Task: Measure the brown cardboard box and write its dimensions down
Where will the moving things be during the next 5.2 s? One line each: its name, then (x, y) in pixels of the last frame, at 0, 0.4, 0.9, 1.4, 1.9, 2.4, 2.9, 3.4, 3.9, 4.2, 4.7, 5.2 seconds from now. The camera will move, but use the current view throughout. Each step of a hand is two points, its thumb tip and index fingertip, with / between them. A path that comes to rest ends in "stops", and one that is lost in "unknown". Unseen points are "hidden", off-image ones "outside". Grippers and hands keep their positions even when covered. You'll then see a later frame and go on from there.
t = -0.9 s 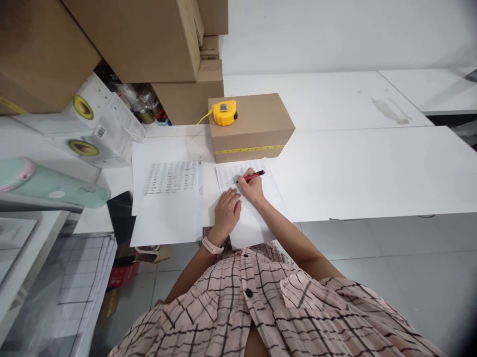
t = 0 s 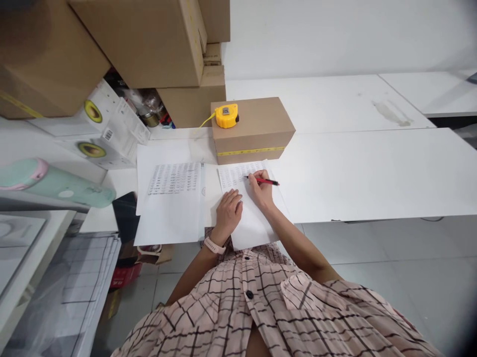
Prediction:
red and black pen: (263, 180) (288, 190) (281, 193) stops
yellow tape measure: (227, 116) (227, 116) (228, 114) (228, 111) (272, 113) (249, 116) (190, 115) (197, 118) (226, 173) (252, 164) (253, 133) (259, 134)
left hand: (239, 201)/(243, 196) (246, 201)/(249, 195) (239, 127)/(224, 101) (236, 125)/(227, 106) (280, 110)/(269, 107) (261, 105)/(250, 112) (188, 99)/(188, 111) (196, 104)/(196, 115) (231, 163)/(235, 162) (256, 149)/(264, 160) (258, 112)/(259, 121) (258, 115)/(264, 126)
right hand: (251, 175)/(253, 179) (284, 193)/(279, 181) (286, 191)/(279, 180) (285, 190)/(279, 181) (312, 104)/(286, 119) (272, 98)/(267, 114) (297, 103)/(301, 106) (280, 110)/(284, 120) (277, 85)/(281, 97) (259, 90)/(256, 96) (259, 87)/(252, 113) unknown

